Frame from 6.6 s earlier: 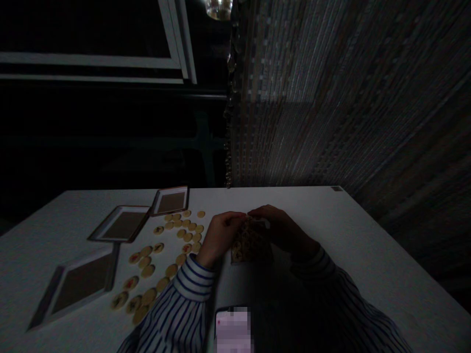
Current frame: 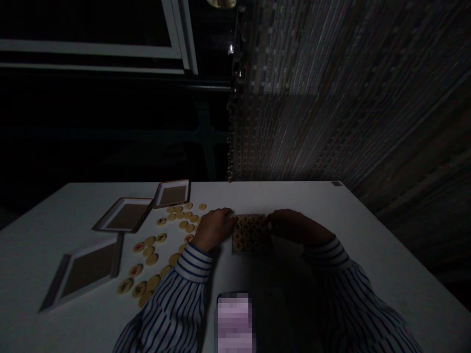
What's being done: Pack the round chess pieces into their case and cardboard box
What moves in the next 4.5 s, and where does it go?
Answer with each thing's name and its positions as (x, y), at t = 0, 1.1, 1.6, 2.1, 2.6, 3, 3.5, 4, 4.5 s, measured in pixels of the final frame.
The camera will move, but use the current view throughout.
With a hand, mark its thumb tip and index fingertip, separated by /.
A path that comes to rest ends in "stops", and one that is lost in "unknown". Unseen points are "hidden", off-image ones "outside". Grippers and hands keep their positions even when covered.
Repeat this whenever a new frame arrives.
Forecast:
left hand: (236, 218)/(234, 212) (233, 254)/(234, 242) (234, 254)/(234, 242) (234, 257)/(234, 241) (233, 255)/(232, 239) (233, 254)/(233, 240) (234, 255)/(234, 239) (213, 247)/(210, 232) (156, 221)/(153, 209)
right hand: (272, 230)/(265, 225) (272, 248)/(267, 245) (273, 247)/(267, 245) (271, 251)/(264, 237) (270, 250)/(261, 237) (271, 249)/(262, 237) (270, 249)/(262, 236) (275, 230)/(270, 218) (229, 199)/(228, 197)

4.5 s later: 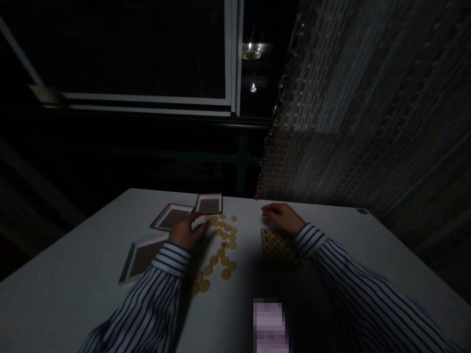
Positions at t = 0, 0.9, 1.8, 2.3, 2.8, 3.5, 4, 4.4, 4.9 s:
cardboard chess box lid with Chinese lettering: (209, 205) (208, 204) (210, 199) (222, 195) (245, 204) (270, 217) (279, 217) (282, 216) (289, 220)
left hand: (206, 223)/(201, 215) (200, 216)/(194, 202) (202, 211)/(200, 197) (208, 198)/(208, 193) (228, 206)/(227, 200) (250, 217)/(250, 212) (256, 216)/(257, 212) (262, 207)/(259, 207) (275, 217)/(272, 203)
right hand: (264, 212)/(261, 211) (223, 205)/(224, 209) (225, 200)/(223, 206) (239, 197)/(237, 204) (264, 206)/(260, 213) (301, 233)/(298, 217) (303, 233)/(296, 221) (308, 227)/(300, 216) (312, 225)/(304, 214)

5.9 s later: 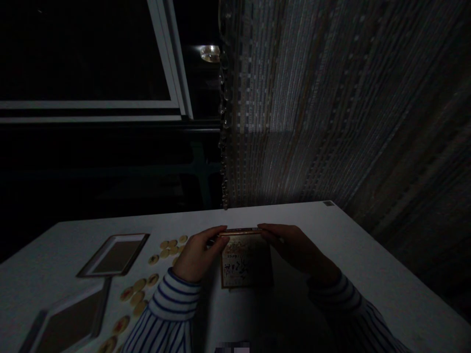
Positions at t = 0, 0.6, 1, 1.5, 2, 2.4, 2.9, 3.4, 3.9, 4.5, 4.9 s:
cardboard chess box lid with Chinese lettering: (246, 258) (245, 264) (246, 266) (244, 262) (239, 250) (241, 252) (240, 258) (241, 262) (242, 259) (244, 252) (249, 257)
left hand: (228, 237)/(227, 227) (235, 245)/(236, 236) (234, 243)/(237, 238) (227, 236)/(232, 235) (222, 229)/(224, 229) (223, 234)/(228, 232) (226, 236)/(225, 227) (231, 238)/(232, 228) (225, 234)/(227, 228) (223, 233)/(224, 228) (228, 242)/(230, 239)
right hand: (266, 235)/(256, 227) (263, 243)/(251, 230) (262, 239)/(252, 227) (263, 237)/(255, 228) (263, 237)/(256, 234) (263, 236)/(256, 239) (264, 244)/(254, 239) (264, 247)/(254, 240) (266, 239)/(258, 229) (267, 235)/(261, 221) (267, 237)/(258, 224)

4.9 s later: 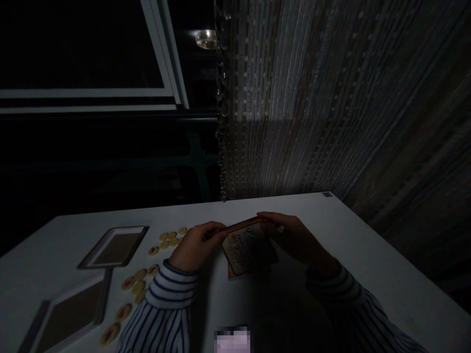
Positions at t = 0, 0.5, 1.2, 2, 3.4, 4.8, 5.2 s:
cardboard chess box lid with Chinese lettering: (247, 246) (249, 246) (250, 242) (246, 236) (238, 212) (242, 209) (242, 210)
left hand: (226, 232)/(229, 229) (232, 236)/(236, 228) (231, 234)/(235, 229) (228, 232)/(229, 226) (217, 218)/(217, 214) (224, 221)/(222, 217) (224, 220)/(222, 215)
right hand: (265, 226)/(257, 214) (265, 226)/(258, 216) (265, 224)/(255, 212) (267, 222)/(259, 215) (267, 218)/(264, 204) (266, 215)/(259, 209) (265, 215)/(259, 207)

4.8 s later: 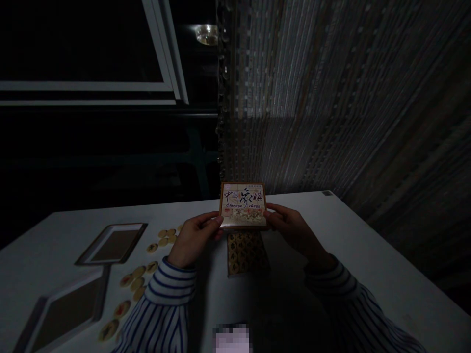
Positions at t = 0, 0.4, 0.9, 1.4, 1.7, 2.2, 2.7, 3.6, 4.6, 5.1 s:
cardboard chess box lid with Chinese lettering: (243, 206) (243, 207) (237, 206) (235, 208) (236, 209) (238, 208) (239, 212) (242, 216) stops
left hand: (224, 218)/(223, 214) (225, 218)/(222, 213) (217, 215)/(216, 210) (216, 216)/(216, 212) (215, 214)/(216, 213) (215, 217)/(210, 202) (219, 228)/(221, 211) (223, 223)/(224, 212) stops
right hand: (267, 212)/(259, 206) (266, 213)/(260, 204) (267, 218)/(263, 203) (261, 229)/(254, 214) (263, 229)/(256, 215) (263, 227)/(258, 214) (263, 227)/(257, 217) (265, 223)/(258, 209) (264, 217)/(257, 205) (264, 218)/(257, 207)

